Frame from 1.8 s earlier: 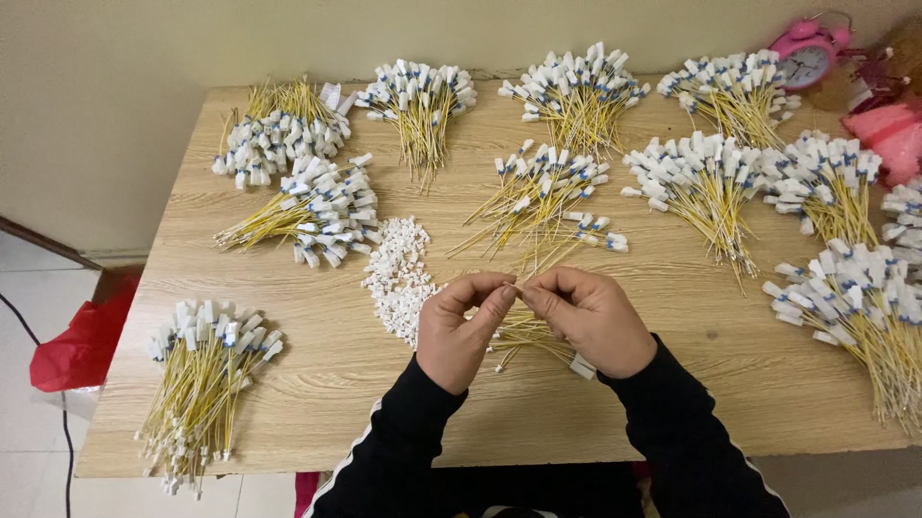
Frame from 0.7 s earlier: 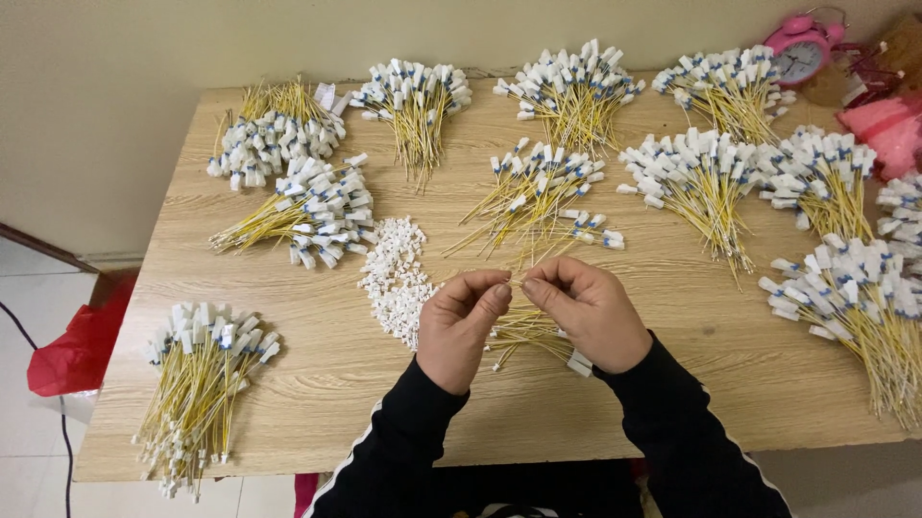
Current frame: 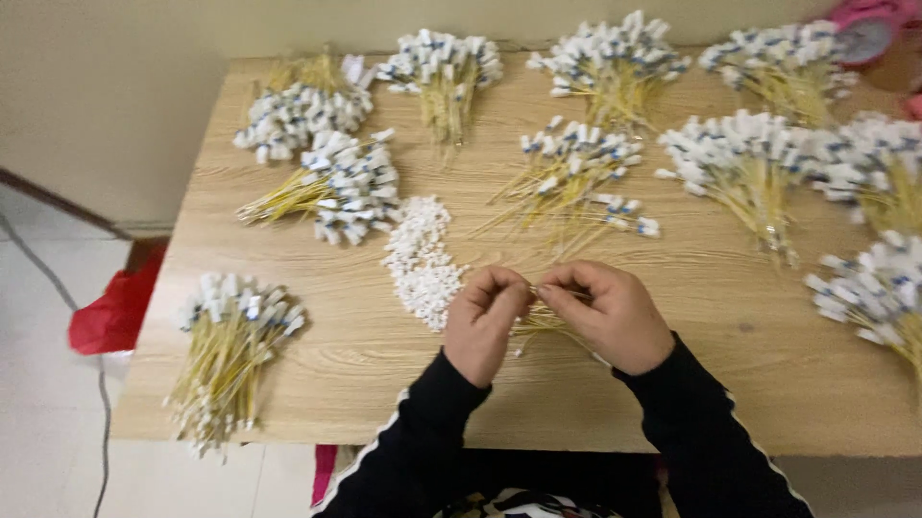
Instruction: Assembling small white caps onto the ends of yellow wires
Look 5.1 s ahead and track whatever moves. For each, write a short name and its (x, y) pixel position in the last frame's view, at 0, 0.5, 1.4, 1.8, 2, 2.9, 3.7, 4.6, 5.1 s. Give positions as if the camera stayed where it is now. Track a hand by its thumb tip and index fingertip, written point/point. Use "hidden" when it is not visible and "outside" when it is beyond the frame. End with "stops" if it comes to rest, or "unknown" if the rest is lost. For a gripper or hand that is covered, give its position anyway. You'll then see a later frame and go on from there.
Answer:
yellow wire with white and blue connector: (568, 325) (573, 300) (580, 321) (570, 324) (567, 325) (572, 297) (555, 289) (560, 279) (565, 296)
small white cap: hidden hidden (503, 255) (523, 287) (524, 290) (531, 291) (490, 272) (480, 275) hidden
left hand: (522, 284)/(524, 286) (434, 238)/(434, 229) (507, 252)/(502, 248) (516, 277)/(527, 278) (513, 277)/(526, 280) (517, 281)/(525, 280) (480, 264)/(484, 267) (473, 269)/(471, 261) (523, 313)/(527, 306)
right hand: (543, 291)/(538, 287) (550, 295)/(544, 298) (557, 284)/(554, 289) (553, 290)/(549, 297) (548, 293)/(547, 299) (549, 294)/(549, 300) (586, 301)/(578, 299) (596, 293)/(606, 248) (601, 308)/(606, 273)

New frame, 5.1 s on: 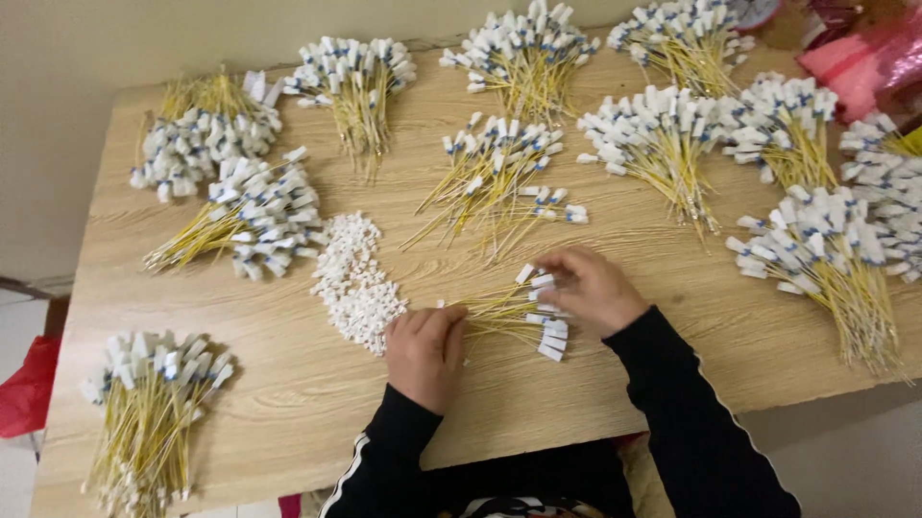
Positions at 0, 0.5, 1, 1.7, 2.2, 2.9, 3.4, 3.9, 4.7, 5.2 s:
yellow wire with white and blue connector: (534, 214) (530, 213) (546, 260) (535, 287) (500, 332) (500, 330) (505, 331) (507, 329) (495, 315) (497, 309)
left hand: (463, 323)/(466, 315) (457, 318)/(459, 312) (545, 296)/(525, 245) (453, 305)/(455, 304) (464, 302)/(473, 301) (462, 300)/(466, 290) (463, 300)/(467, 293) (460, 297)/(471, 293) (449, 292)/(468, 302) (448, 293)/(470, 308)
right hand: (542, 304)/(541, 268) (570, 227)/(576, 217) (590, 275)/(593, 245) (601, 276)/(603, 241) (483, 303)/(475, 299) (482, 295)/(483, 307) (483, 310)/(478, 294) (486, 292)/(482, 293) (476, 302)/(473, 302) (473, 301)/(467, 310)

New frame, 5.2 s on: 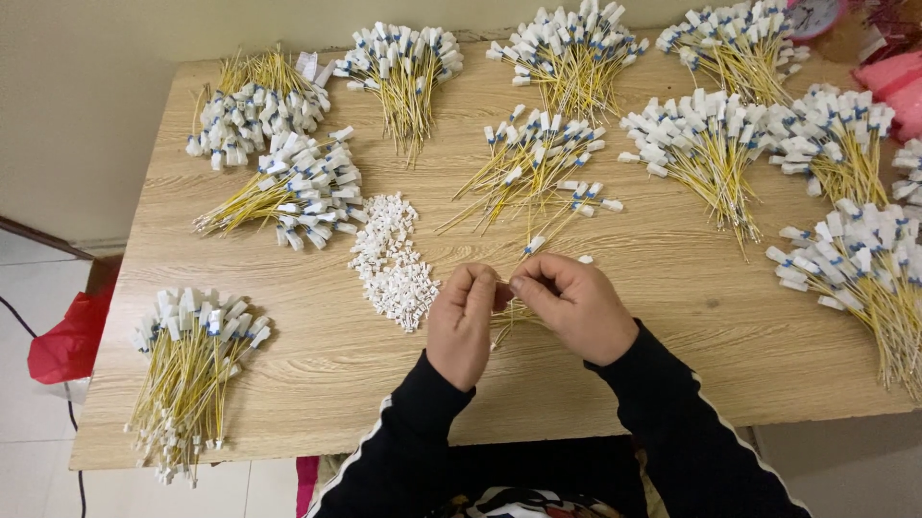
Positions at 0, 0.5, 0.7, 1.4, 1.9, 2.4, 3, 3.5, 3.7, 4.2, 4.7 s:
yellow wire with white and blue connector: (539, 288) (539, 290) (548, 311) (550, 308) (543, 310) (539, 310) (537, 316) (539, 289) stops
small white cap: hidden hidden hidden hidden hidden hidden (463, 269) (496, 282) stops
left hand: (488, 271)/(507, 288) (491, 276)/(499, 285) (469, 267)/(470, 261) (439, 280)/(431, 278) (434, 288)/(424, 280) (432, 264)/(425, 263) (463, 269)/(462, 262) (485, 280)/(500, 274) stops
right hand: (512, 281)/(505, 289) (519, 286)/(517, 291) (533, 290)/(530, 293) (535, 286)/(533, 289) (524, 283)/(519, 287) (523, 283)/(518, 287) (520, 289)/(517, 290) (520, 288)/(519, 292) (521, 288)/(522, 292) (514, 286)/(523, 290) (513, 292)/(520, 299)

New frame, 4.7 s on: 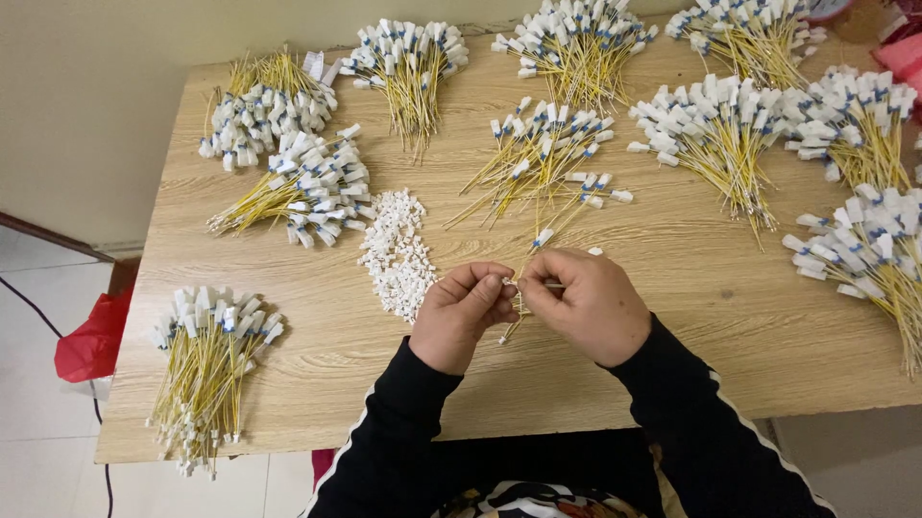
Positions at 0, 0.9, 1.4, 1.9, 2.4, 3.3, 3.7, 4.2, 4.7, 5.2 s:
yellow wire with white and blue connector: (547, 285) (555, 298) (541, 324) (537, 306) hidden hidden hidden hidden hidden hidden
yellow wire with white and blue connector: (523, 265) (523, 265) (523, 265) (519, 270) (528, 250) (582, 244) (556, 246) (557, 291) stops
small white cap: (507, 281) (516, 290) (495, 317) hidden hidden hidden hidden hidden hidden hidden
left hand: (498, 278)/(510, 272) (507, 286)/(517, 280) (490, 315)/(497, 309) (484, 313)/(487, 308) (451, 292)/(459, 272) (527, 272)/(529, 275) (501, 275)/(503, 278) (505, 261)/(513, 260) (523, 261)/(526, 255) (522, 256)/(524, 250)
right hand: (521, 284)/(528, 291) (526, 296)/(529, 301) (540, 329)/(537, 325) (548, 250)/(540, 235) (555, 235)/(553, 225) (628, 234)/(630, 212) (597, 252)/(604, 224) (539, 272)/(536, 270) (548, 273)/(545, 272) (542, 265)/(534, 271)

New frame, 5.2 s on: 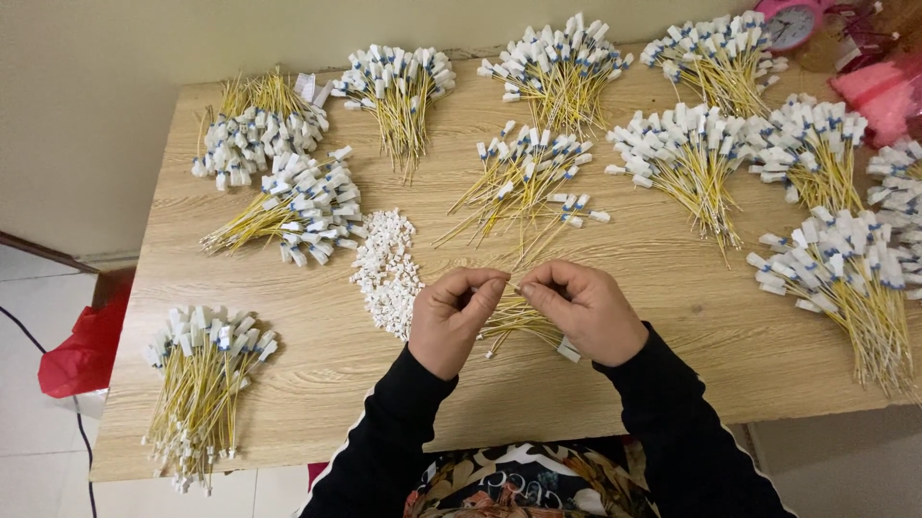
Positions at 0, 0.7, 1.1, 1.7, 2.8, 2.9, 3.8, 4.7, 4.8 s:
left hand: (506, 280)/(508, 274) (506, 279)/(512, 281) (498, 277)/(507, 278) (492, 282)/(507, 284) (493, 286)/(506, 285) (493, 283)/(504, 279) (485, 292)/(501, 276) (497, 295)/(506, 291) (499, 296)/(508, 295)

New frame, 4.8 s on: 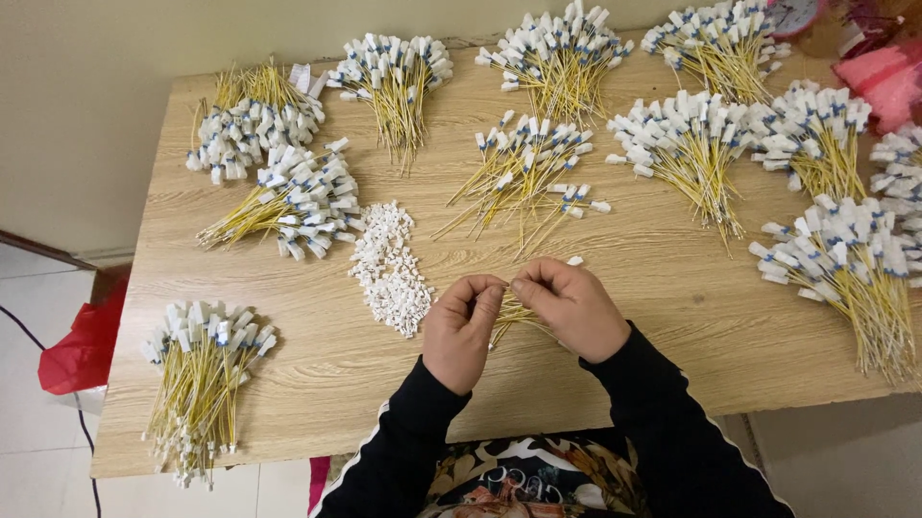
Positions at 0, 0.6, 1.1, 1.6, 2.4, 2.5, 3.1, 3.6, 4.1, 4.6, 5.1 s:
left hand: (498, 286)/(507, 286) (494, 286)/(502, 290) (465, 298)/(472, 284) (468, 299)/(486, 299) (487, 305)/(492, 289) (484, 304)/(488, 289) (493, 312)/(503, 295) stops
right hand: (516, 285)/(515, 292) (508, 294)/(511, 296) (512, 295)/(511, 300) (513, 305)/(514, 304) (519, 312)/(520, 314) (518, 314)/(520, 316) (512, 314)/(516, 317) stops

